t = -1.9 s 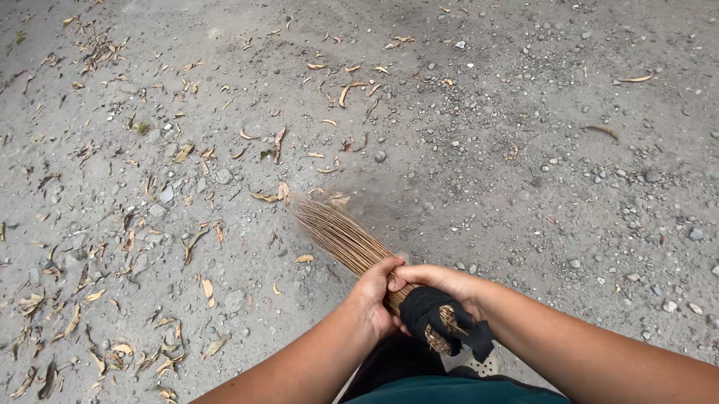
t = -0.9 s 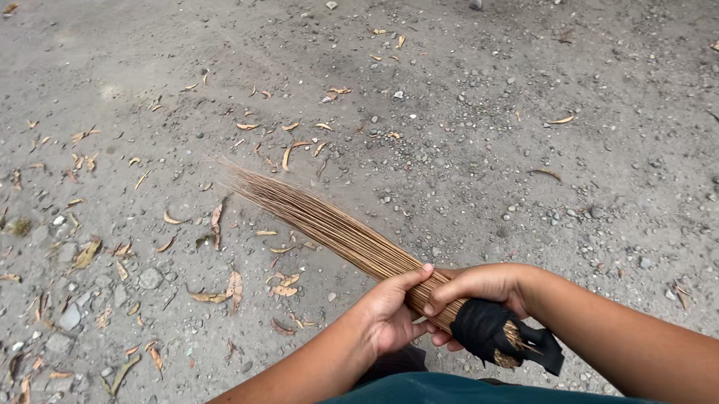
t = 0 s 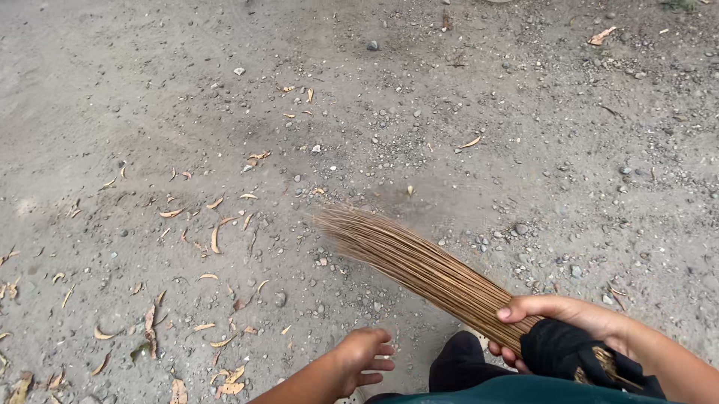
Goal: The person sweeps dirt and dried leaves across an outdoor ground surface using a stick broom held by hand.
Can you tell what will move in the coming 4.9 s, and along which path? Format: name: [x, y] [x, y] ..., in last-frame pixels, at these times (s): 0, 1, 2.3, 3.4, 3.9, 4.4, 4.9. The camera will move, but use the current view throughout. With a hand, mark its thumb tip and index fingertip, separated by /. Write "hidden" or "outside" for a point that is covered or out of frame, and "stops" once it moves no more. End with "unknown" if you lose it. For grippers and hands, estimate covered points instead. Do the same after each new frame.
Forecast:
stick broom with black-wrapped handle: [466, 295] [541, 131] outside outside outside outside outside
left hand: [386, 333]/[391, 337] [401, 126]/[402, 133] [533, 46]/[531, 55] outside/[537, 11] outside outside outside
right hand: [491, 318]/[491, 338] [576, 119]/[568, 146] outside outside outside outside outside

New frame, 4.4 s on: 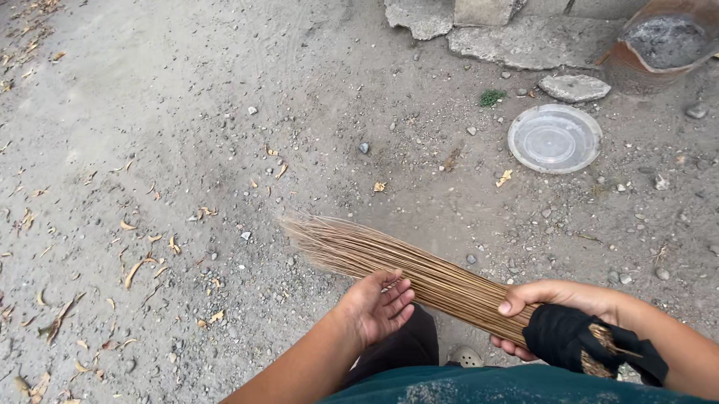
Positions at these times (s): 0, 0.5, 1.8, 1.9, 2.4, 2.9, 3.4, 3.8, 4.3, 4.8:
stick broom with black-wrapped handle: [461, 294] [477, 152] [267, 112] [262, 108] [240, 146] [133, 84] [163, 115] [110, 60] [145, 53] [203, 15]
left hand: [394, 274]/[399, 278] [338, 229]/[346, 229] [253, 108]/[284, 114] [255, 105]/[279, 105] [249, 143]/[263, 140] [144, 80]/[160, 85] [171, 114]/[183, 109] [118, 61]/[131, 73] [215, 89]/[219, 95] [214, 28]/[223, 35]
right hand: [502, 306]/[491, 323] [470, 164]/[479, 180] [274, 94]/[285, 113] [268, 90]/[282, 108] [239, 109]/[256, 118] [141, 69]/[153, 80] [154, 92]/[168, 96] [110, 51]/[124, 58] [140, 47]/[158, 54] [205, 8]/[218, 12]

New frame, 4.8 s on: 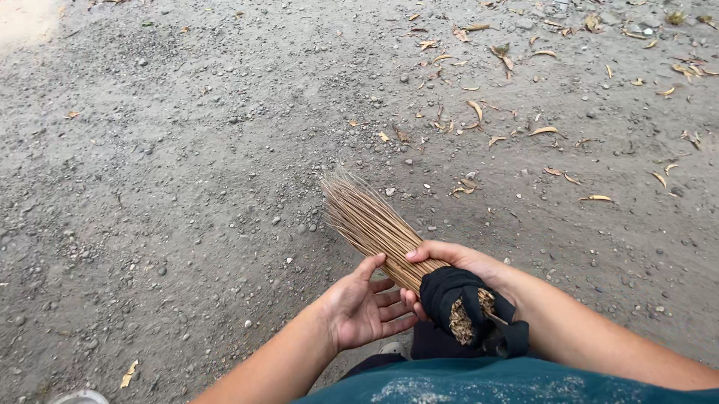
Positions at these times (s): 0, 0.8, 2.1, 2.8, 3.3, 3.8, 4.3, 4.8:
stick broom with black-wrapped handle: [404, 254] outside outside outside outside outside [664, 280] [629, 210]
left hand: [384, 255]/[404, 281] outside outside outside outside [698, 387]/[695, 390] [556, 300]/[552, 301] [533, 243]/[533, 244]
right hand: [413, 271]/[408, 297] outside outside outside outside outside [693, 299]/[690, 320] [668, 230]/[650, 254]

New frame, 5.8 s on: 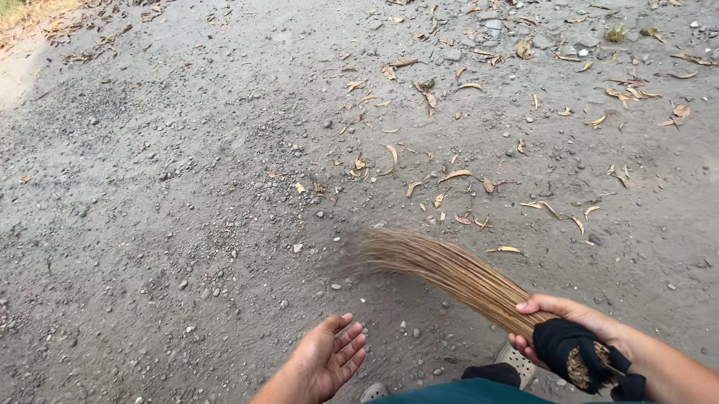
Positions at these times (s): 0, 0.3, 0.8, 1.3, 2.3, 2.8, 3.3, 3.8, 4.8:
stick broom with black-wrapped handle: [494, 296] [621, 245] outside [627, 235] [291, 164] [371, 85] [265, 133] [278, 132] [418, 112]
left hand: [342, 319]/[352, 319] [429, 295]/[434, 296] [502, 241]/[503, 245] [497, 251]/[497, 254] [302, 167]/[319, 176] [373, 98]/[360, 99] [276, 138]/[277, 146] [291, 136]/[296, 146] [430, 123]/[433, 135]
right hand: [520, 308]/[512, 334] [641, 283]/[629, 302] outside/[705, 312] [643, 251]/[625, 275] [301, 169]/[302, 181] [360, 96]/[354, 113] [266, 132]/[265, 144] [286, 138]/[283, 149] [412, 122]/[410, 133]

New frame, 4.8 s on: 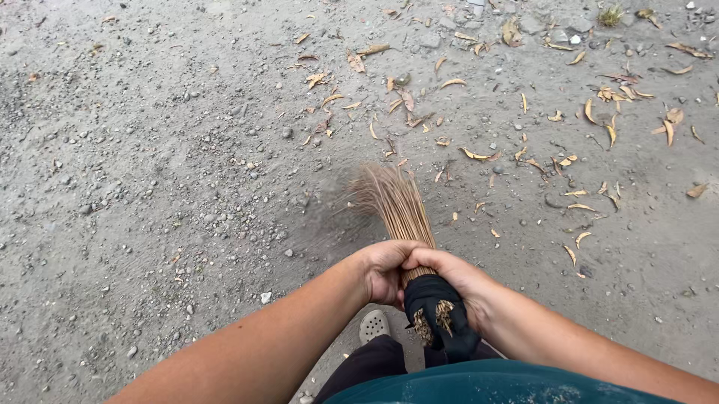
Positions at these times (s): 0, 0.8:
stick broom with black-wrapped handle: [413, 236] [635, 216]
left hand: [429, 249]/[434, 266] [656, 231]/[661, 251]
right hand: [406, 260]/[405, 276] [654, 236]/[641, 258]

